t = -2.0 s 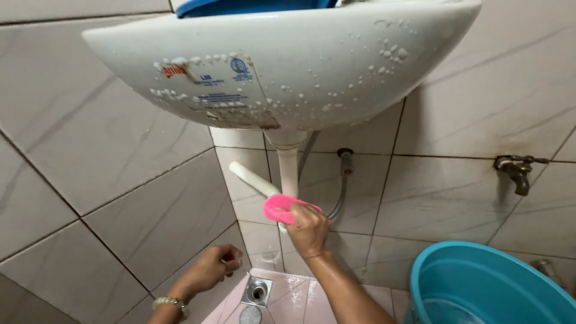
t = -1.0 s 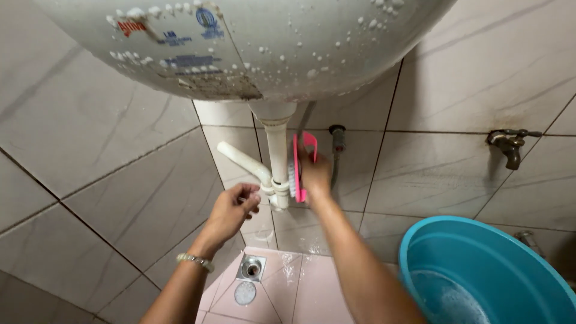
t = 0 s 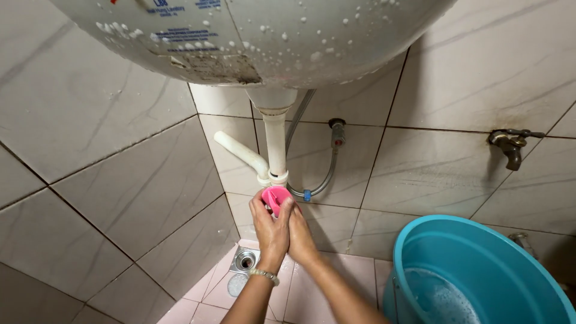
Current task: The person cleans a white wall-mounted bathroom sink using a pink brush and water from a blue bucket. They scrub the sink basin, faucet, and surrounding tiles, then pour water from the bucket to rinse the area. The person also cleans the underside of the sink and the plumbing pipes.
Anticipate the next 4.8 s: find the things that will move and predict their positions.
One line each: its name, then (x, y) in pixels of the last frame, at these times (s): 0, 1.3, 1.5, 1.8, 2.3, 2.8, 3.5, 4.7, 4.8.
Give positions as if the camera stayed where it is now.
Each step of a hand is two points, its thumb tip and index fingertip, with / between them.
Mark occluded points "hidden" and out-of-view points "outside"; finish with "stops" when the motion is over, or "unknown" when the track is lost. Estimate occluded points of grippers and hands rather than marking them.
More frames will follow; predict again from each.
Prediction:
pink scrub brush: (276, 200) (270, 206) (270, 202) (273, 210) (279, 224) (297, 217) (297, 195) outside outside
left hand: (287, 198)/(269, 188) (244, 185)/(250, 189) (244, 185)/(251, 187) (245, 195)/(252, 198) (253, 203)/(256, 210) (265, 191)/(257, 195) (242, 175)/(235, 175) (237, 115)/(235, 114) (235, 119)/(232, 121)
right hand: (275, 214)/(277, 194) (297, 185)/(294, 183) (296, 185)/(294, 183) (294, 188)/(292, 185) (293, 203)/(292, 199) (294, 200)/(289, 209) (295, 169)/(291, 188) outside/(548, 2) outside

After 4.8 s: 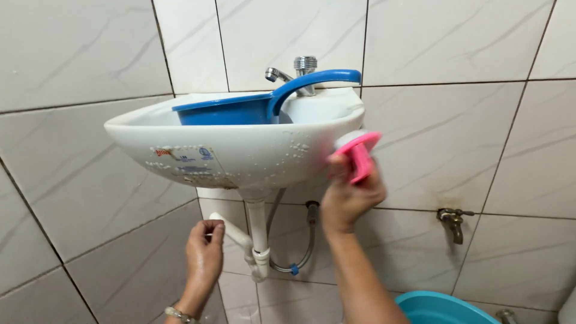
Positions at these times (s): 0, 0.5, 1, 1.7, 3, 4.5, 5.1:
pink scrub brush: (356, 151) (276, 188) (242, 206) (124, 196) (258, 196) (284, 188) (261, 189)
left hand: (222, 223)/(221, 224) (154, 257)/(151, 261) (162, 283)/(161, 284) (131, 201)/(132, 196) (282, 197)/(277, 201) (302, 202)/(302, 197) (288, 202)/(298, 192)
right hand: (335, 162)/(342, 167) (263, 199)/(282, 211) (233, 210)/(239, 216) (191, 214)/(176, 193) (346, 82)/(302, 112) (335, 99)/(305, 119) (308, 109)/(301, 114)

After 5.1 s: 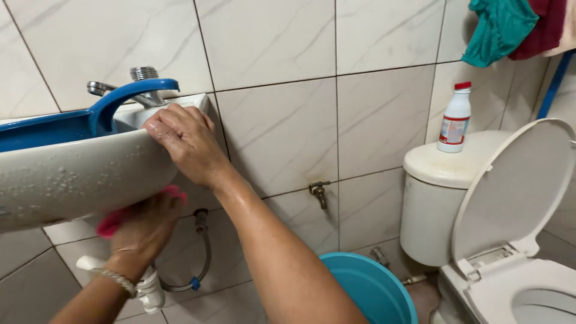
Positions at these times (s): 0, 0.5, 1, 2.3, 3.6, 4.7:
pink scrub brush: (140, 212) (136, 217) (138, 221) (138, 234) (132, 228) (88, 254)
left hand: (174, 216)/(185, 204) (170, 214)/(172, 207) (170, 221)/(171, 216) (99, 225)/(97, 217) (172, 203)/(172, 196) (128, 242)/(128, 229)
right hand: (154, 125)/(153, 130) (153, 121)/(146, 132) (149, 124)/(144, 137) outside/(79, 168) (37, 177)/(109, 171) (69, 158)/(119, 163)

